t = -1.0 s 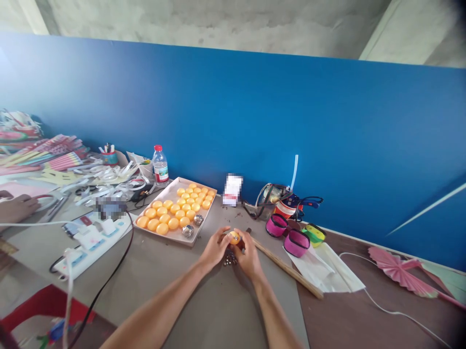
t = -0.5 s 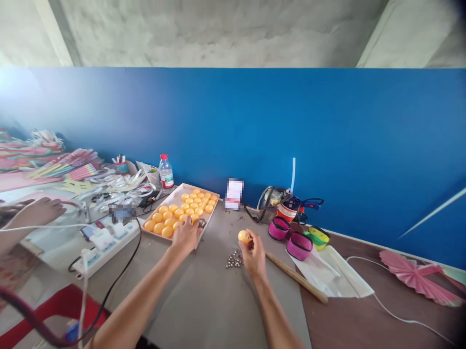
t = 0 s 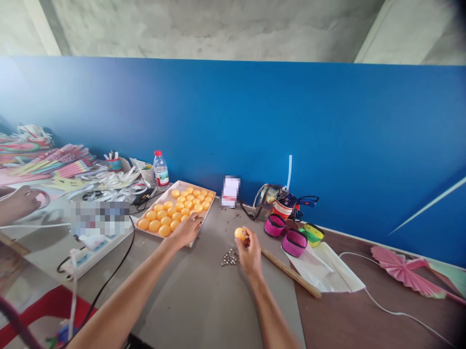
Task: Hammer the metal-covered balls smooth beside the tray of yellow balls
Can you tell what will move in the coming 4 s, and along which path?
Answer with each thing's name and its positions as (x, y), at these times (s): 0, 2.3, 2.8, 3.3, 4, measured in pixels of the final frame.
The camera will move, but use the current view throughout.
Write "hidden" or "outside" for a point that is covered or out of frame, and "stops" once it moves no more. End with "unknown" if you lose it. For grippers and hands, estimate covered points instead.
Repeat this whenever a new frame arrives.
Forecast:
yellow ball: (241, 235) (237, 236) (235, 237) (237, 236) (228, 230)

